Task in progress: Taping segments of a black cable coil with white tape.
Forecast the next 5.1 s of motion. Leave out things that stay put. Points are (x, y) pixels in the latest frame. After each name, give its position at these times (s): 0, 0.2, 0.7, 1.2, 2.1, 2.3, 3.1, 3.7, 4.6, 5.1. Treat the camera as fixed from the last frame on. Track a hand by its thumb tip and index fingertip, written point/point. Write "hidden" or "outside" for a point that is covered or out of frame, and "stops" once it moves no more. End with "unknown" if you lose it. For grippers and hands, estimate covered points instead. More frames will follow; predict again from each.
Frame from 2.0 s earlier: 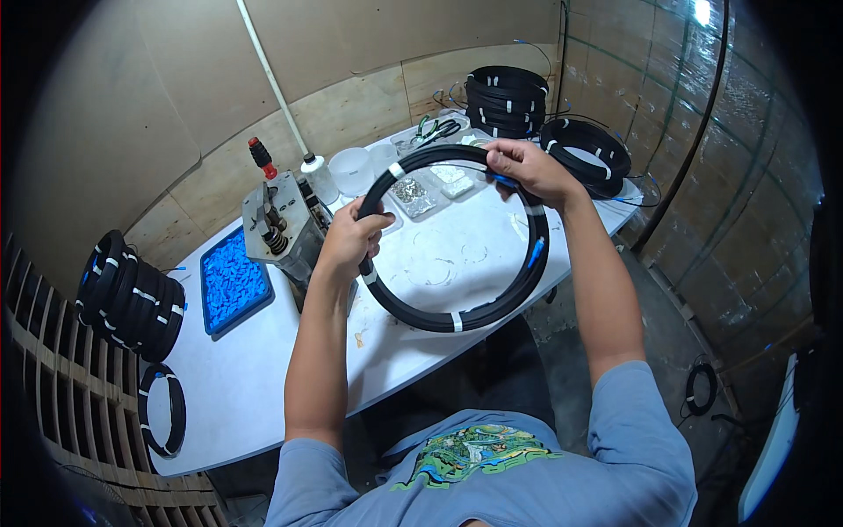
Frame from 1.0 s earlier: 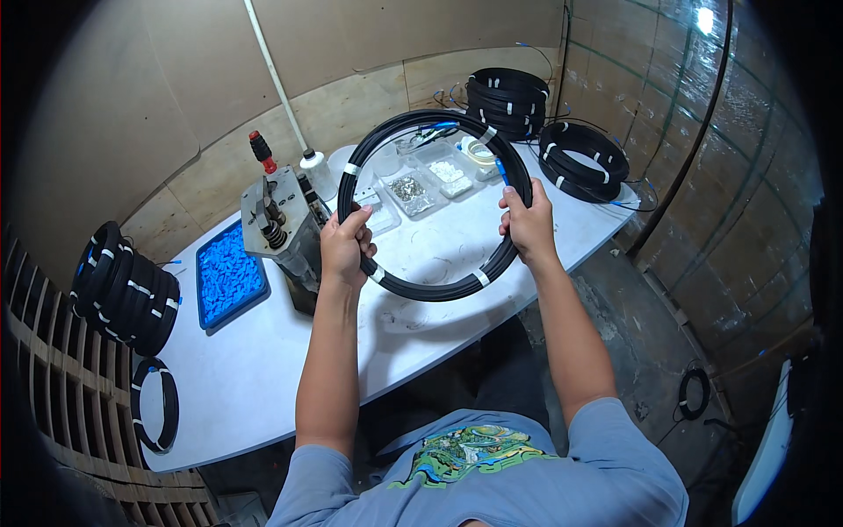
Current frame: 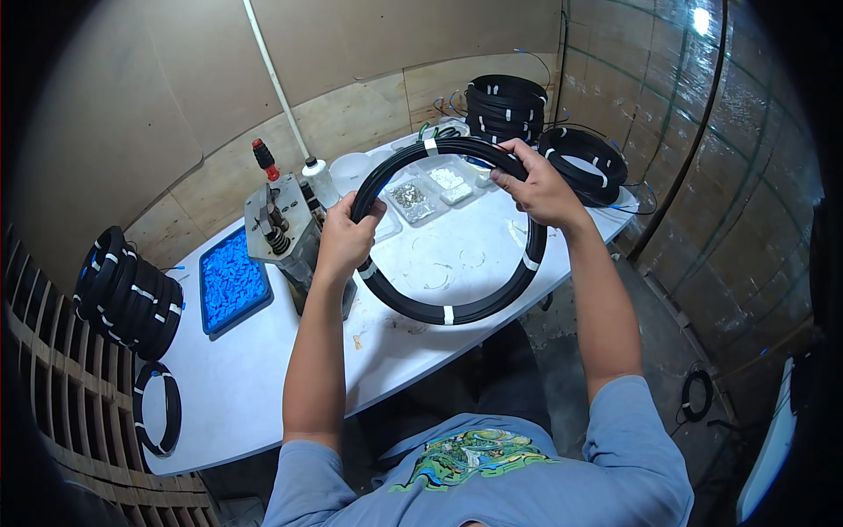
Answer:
black cable coil with white tape and blue connectors: (449, 231) (443, 228) (434, 204) (436, 211) (429, 204) (428, 202) (434, 202) (434, 209) (435, 217) (444, 216)
left hand: (384, 207)/(381, 210) (380, 207)/(375, 208) (365, 207)/(353, 223) (368, 213)/(367, 223) (366, 208)/(363, 203) (361, 214)/(357, 206) (363, 216)/(356, 224) (365, 220)/(361, 207) (368, 226)/(363, 217) (380, 201)/(372, 187)
right hand: (489, 174)/(493, 158) (486, 180)/(492, 159) (504, 187)/(506, 181) (500, 195)/(504, 178) (496, 177)/(494, 164) (502, 181)/(500, 175) (501, 188)/(508, 201) (509, 178)/(506, 197) (507, 185)/(505, 204) (498, 166)/(504, 174)

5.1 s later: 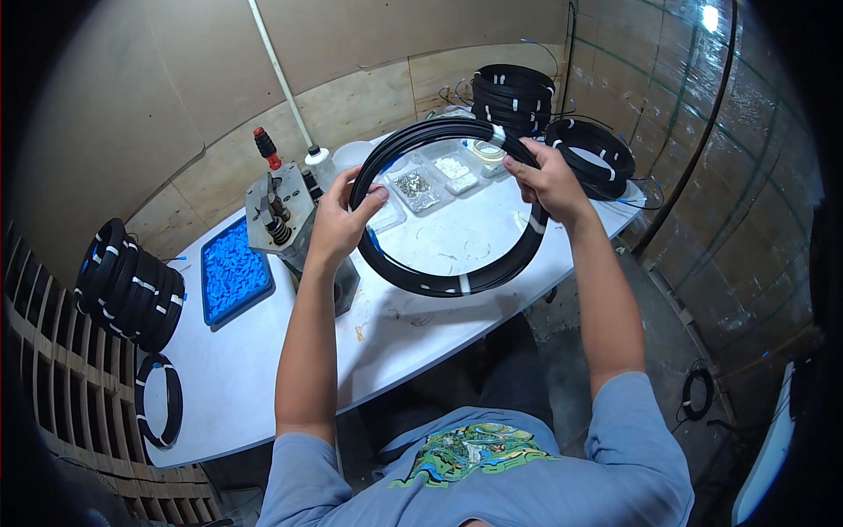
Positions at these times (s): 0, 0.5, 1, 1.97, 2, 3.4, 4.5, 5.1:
black cable coil with white tape and blue connectors: (448, 207) (423, 163) (429, 180) (427, 203) (424, 201) (445, 207) (435, 199) (447, 238)
left hand: (382, 191)/(374, 177) (346, 191)/(346, 202) (360, 204)/(360, 214) (363, 214)/(358, 203) (358, 214)/(352, 203) (368, 208)/(370, 196) (365, 212)/(356, 228) (389, 229)/(383, 220)
right hand: (503, 156)/(509, 165) (511, 163)/(507, 145) (505, 165)/(504, 172) (499, 173)/(495, 162) (495, 179)/(492, 170) (508, 177)/(511, 180) (520, 177)/(505, 189) (486, 183)/(485, 183)

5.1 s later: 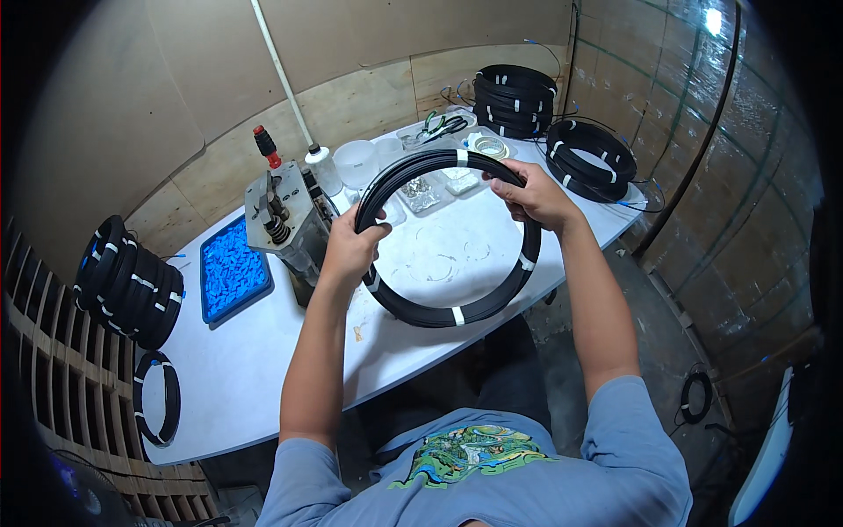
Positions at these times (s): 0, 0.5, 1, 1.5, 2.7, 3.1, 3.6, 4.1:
black cable coil with white tape and blue connectors: (448, 238) (435, 231) (435, 233) (440, 237) (440, 249) (453, 265) (426, 204) (439, 200)
left hand: (389, 228)/(383, 219) (374, 219)/(366, 223) (363, 222)/(359, 201) (363, 223)/(356, 202) (383, 212)/(381, 173) (379, 235)/(381, 225) (343, 203)/(375, 227) (360, 198)/(375, 204)
right hand: (488, 184)/(487, 183) (513, 178)/(492, 193) (513, 178)/(494, 195) (511, 183)/(494, 200) (510, 190)/(492, 208) (526, 191)/(508, 187) (509, 202)/(504, 197) (513, 193)/(507, 183)

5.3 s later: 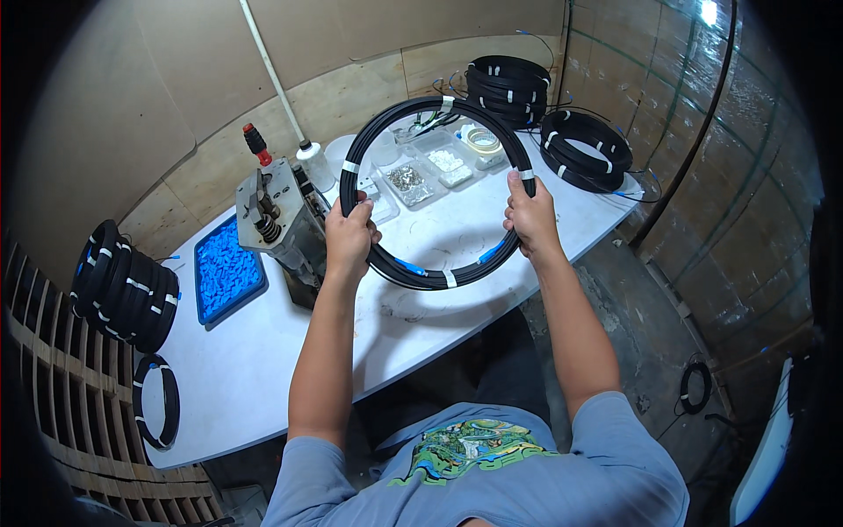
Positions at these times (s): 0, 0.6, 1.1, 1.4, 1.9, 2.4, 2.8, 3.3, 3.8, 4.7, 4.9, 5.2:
black cable coil with white tape and blue connectors: (437, 192) (438, 214) (422, 194) (424, 194) (427, 192) (428, 207) (408, 187) (419, 188) (423, 190) (432, 216) (417, 195) (417, 199)
left hand: (369, 201)/(366, 199) (374, 204)/(367, 195) (360, 205)/(349, 197) (361, 204)/(350, 196) (363, 204)/(354, 196) (357, 199)/(352, 194) (340, 195)/(332, 194) (350, 197)/(340, 194) (353, 200)/(345, 197) (370, 210)/(366, 197) (350, 204)/(344, 192) (350, 209)/(344, 199)
right hand: (509, 173)/(512, 188) (489, 154)/(494, 168) (490, 180)/(496, 170) (494, 181)/(498, 176) (501, 171)/(501, 167) (481, 154)/(477, 125) (491, 204)/(496, 162) (490, 193)/(502, 165) (491, 176)/(504, 169) (470, 163)/(466, 131) (491, 159)/(491, 144) (499, 163)/(491, 167)

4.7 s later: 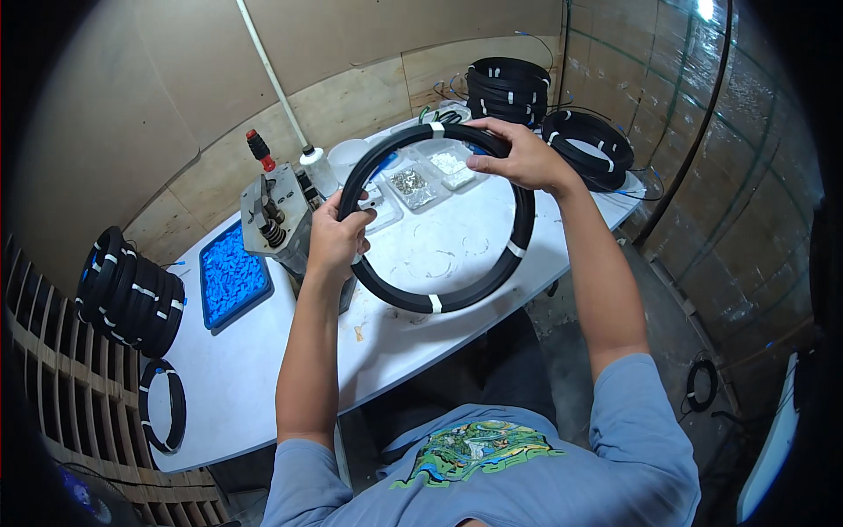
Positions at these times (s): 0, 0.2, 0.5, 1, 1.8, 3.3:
black cable coil with white tape and blue connectors: (436, 217) (421, 197) (421, 201) (425, 200) (428, 210) (435, 205)
left hand: (374, 213)/(371, 199) (354, 206)/(348, 195) (354, 211)/(349, 202) (356, 206)/(353, 202) (355, 193)/(353, 211) (371, 209)/(364, 201)
right hand: (473, 165)/(468, 132) (494, 160)/(493, 145) (502, 164)/(494, 168) (491, 180)/(495, 163) (491, 184)/(496, 168) (491, 156)/(493, 144)

